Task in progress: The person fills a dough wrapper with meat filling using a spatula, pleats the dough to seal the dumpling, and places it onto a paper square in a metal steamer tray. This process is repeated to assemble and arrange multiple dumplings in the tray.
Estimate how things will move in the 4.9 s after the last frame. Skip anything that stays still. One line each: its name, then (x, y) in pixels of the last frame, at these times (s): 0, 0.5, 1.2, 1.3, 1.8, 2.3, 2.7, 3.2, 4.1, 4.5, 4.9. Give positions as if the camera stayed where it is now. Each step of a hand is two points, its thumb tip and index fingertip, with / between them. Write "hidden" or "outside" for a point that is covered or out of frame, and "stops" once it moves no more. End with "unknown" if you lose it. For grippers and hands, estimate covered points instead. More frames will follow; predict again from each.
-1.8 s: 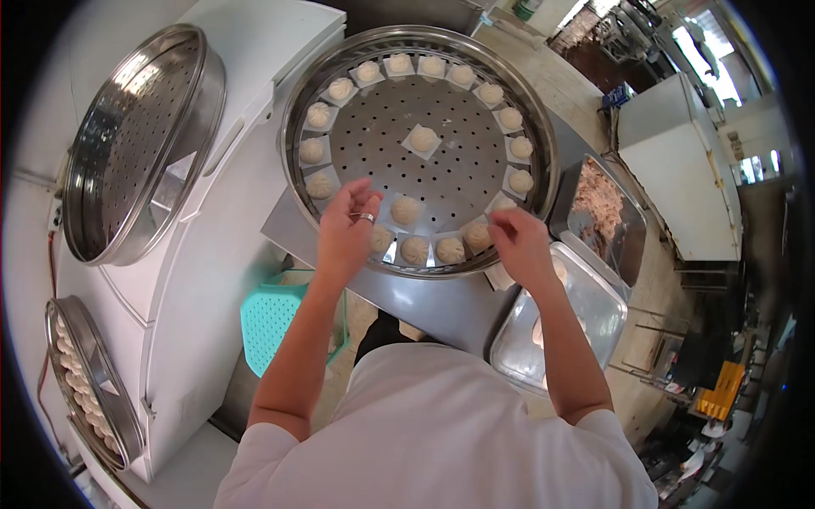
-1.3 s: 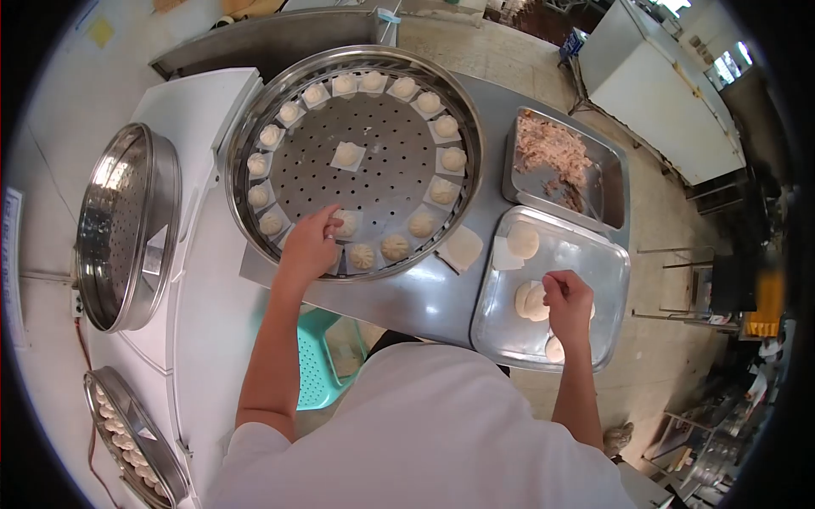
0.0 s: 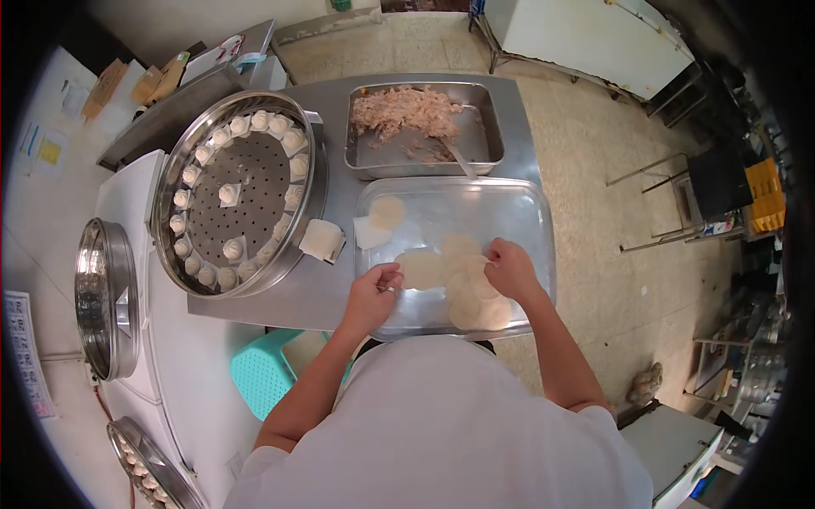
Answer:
dough wrapper / pleated dumpling: (469, 276) (427, 281) (408, 284) (404, 278) (385, 278) (374, 274) (364, 264) (369, 255) (368, 214) (385, 171) (372, 167)
metal spatula: (457, 157) (457, 157) (457, 157) (457, 157) (457, 157) (456, 141) (451, 127) (463, 157) (444, 175) (434, 170) (419, 183)
left hand: (399, 280)/(396, 268) (426, 280)/(435, 278) (408, 278)/(412, 278) (402, 269)/(408, 270) (389, 274)/(391, 268) (372, 263)/(381, 263) (356, 250)/(369, 253) (366, 242)/(380, 246) (356, 195)/(379, 204) (357, 155)/(387, 152) (343, 155)/(371, 148)
right hand: (489, 263)/(491, 256) (441, 280)/(443, 277) (410, 273)/(412, 268) (409, 278)/(411, 272) (433, 223)/(434, 218) (456, 141)/(458, 141) (456, 114)/(455, 116) (474, 141)/(472, 143) (454, 148)/(450, 149) (450, 163)/(436, 148) (454, 200)/(433, 173)

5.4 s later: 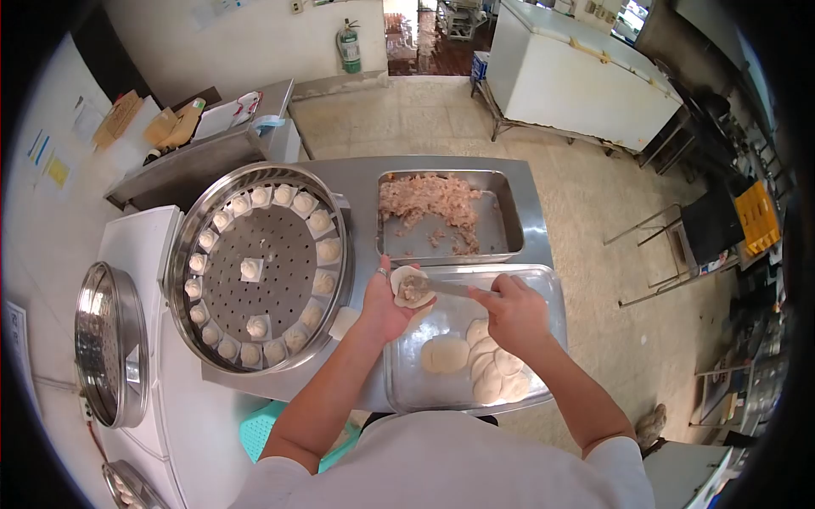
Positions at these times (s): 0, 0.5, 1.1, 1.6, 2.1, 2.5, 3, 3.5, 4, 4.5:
dough wrapper / pleated dumpling: (411, 286) (407, 295) (411, 296) (420, 289) (410, 277) (403, 282) (385, 320) (381, 334) (397, 358) (450, 381)
metal spatula: (450, 289) (448, 301) (453, 317) (459, 306) (443, 308) (450, 288) (474, 243) stops
left hand: (382, 257)/(416, 267) (378, 265)/(413, 276) (401, 282)/(418, 278) (388, 271)/(419, 270) (375, 264)/(403, 258) (387, 266)/(399, 262) (398, 323)/(395, 307) (383, 331)/(392, 318) (402, 360)/(406, 345) (460, 383)/(460, 368)
right hand: (493, 308)/(472, 291) (495, 311)/(471, 301) (481, 339)/(472, 323) (479, 338)/(471, 321) (459, 341)/(452, 319) (479, 312)/(465, 293) (490, 269)/(484, 257) (414, 337)/(409, 344) (415, 364)/(413, 371) (471, 385)/(470, 380)

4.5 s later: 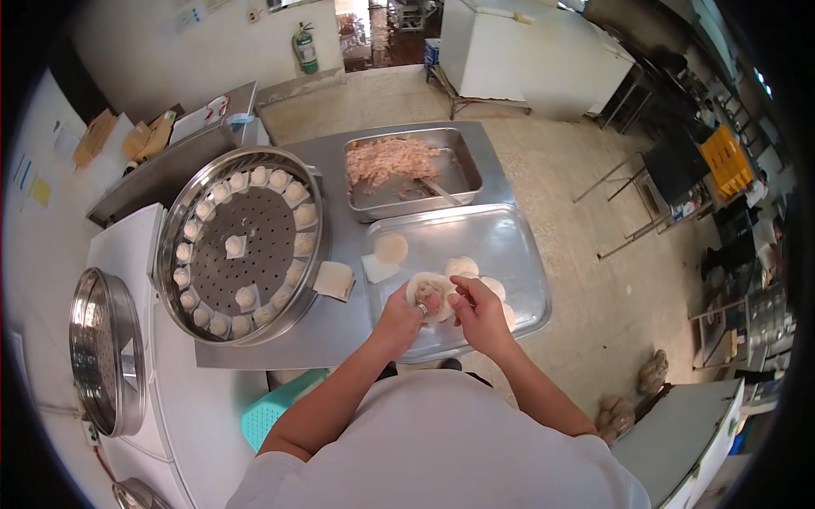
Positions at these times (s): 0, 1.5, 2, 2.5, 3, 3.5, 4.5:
dough wrapper / pleated dumpling: (430, 296) (553, 447) outside outside outside outside outside
left hand: (440, 295)/(439, 286) (555, 449)/(556, 449) outside outside outside outside outside
right hand: (452, 296)/(450, 293) (548, 463)/(547, 465) outside outside outside outside outside

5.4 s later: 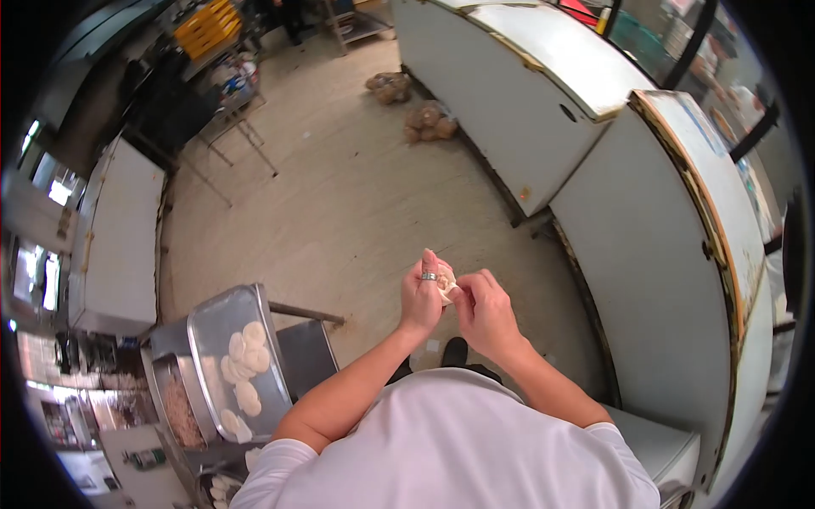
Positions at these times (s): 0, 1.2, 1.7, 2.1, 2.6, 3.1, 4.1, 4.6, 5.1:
dough wrapper / pleated dumpling: (442, 280) (227, 344) (197, 360) (186, 351) (177, 377) (185, 427) (208, 450) (196, 439) (193, 438)
left hand: (425, 251)/(446, 276) (193, 331)/(237, 330) (168, 360)/(203, 348) (160, 361)/(196, 342) (159, 396)/(185, 367) (166, 441)/(182, 411) (194, 457)/(209, 439) (188, 451)/(199, 427) (188, 452)/(192, 426)
right hand: (460, 292)/(462, 291) (232, 338)/(231, 335) (199, 350)/(196, 352) (178, 339)/(175, 340) (170, 363)/(166, 364) (177, 416)/(174, 419) (197, 443)/(196, 448) (188, 434)/(187, 437) (184, 436)/(181, 436)

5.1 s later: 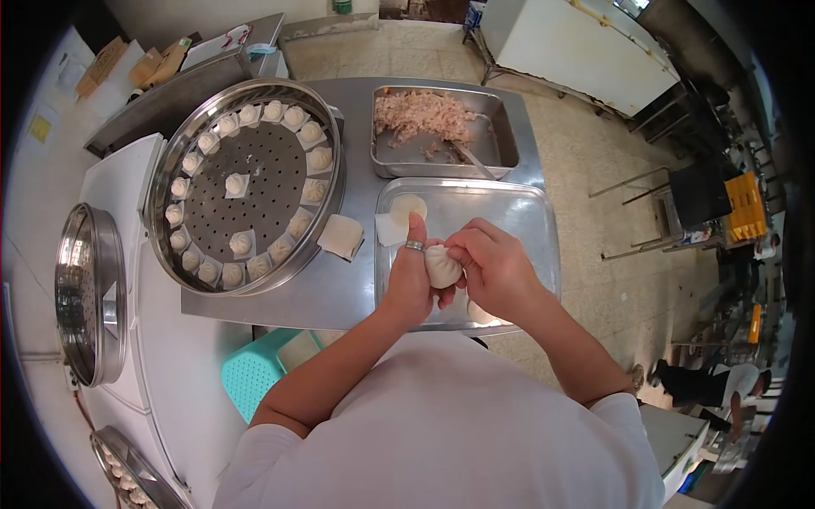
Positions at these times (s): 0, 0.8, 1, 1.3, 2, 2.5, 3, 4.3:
dough wrapper / pleated dumpling: (442, 266) (462, 287) (478, 283) (499, 279) (410, 288) (205, 355) (172, 383) (280, 346)
left hand: (407, 214)/(457, 258) (427, 223)/(473, 265) (441, 225)/(486, 264) (457, 228)/(502, 256) (363, 252)/(414, 266) (171, 334)/(209, 324) (146, 372)/(172, 355) (228, 317)/(284, 301)
right hand: (452, 254)/(455, 250) (476, 276)/(481, 273) (493, 277)/(500, 274) (517, 277)/(519, 270) (422, 279)/(422, 276) (213, 367)/(179, 351) (179, 393)/(153, 386) (294, 364)/(254, 339)

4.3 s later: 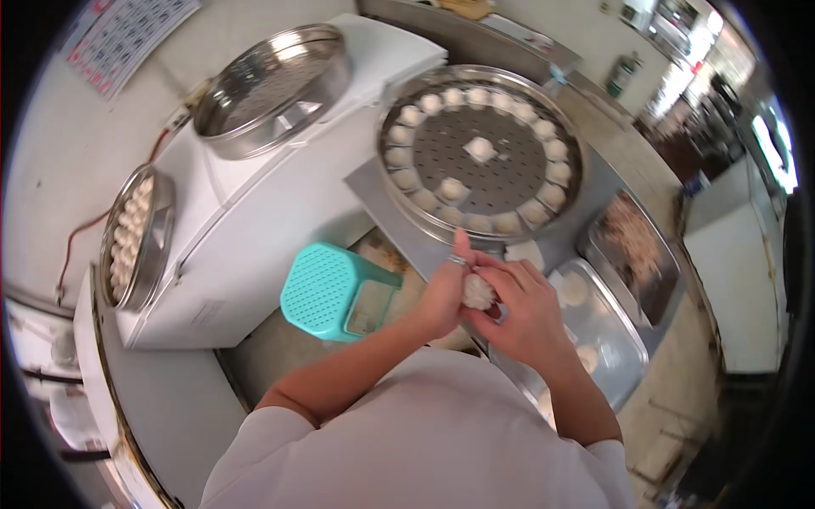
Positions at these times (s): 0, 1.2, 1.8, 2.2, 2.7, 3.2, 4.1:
dough wrapper / pleated dumpling: (478, 291) (589, 301) (582, 344) (583, 367) (594, 362) (621, 355) (598, 315)
white paper square: (558, 291) (558, 291) (558, 291) (557, 294) (586, 308) (596, 323) (582, 324)
left hand: (456, 233)/(500, 266) (576, 289)/(570, 289) (572, 303)/(568, 283) (559, 285)/(563, 273) (586, 301)/(586, 294) (584, 321)/(591, 319) (568, 318)/(580, 318)
right hand: (476, 313)/(483, 270) (601, 300)/(594, 287) (589, 345)/(584, 332) (590, 366)/(586, 355) (601, 362)/(600, 352) (621, 353)/(625, 349) (592, 324)/(601, 309)

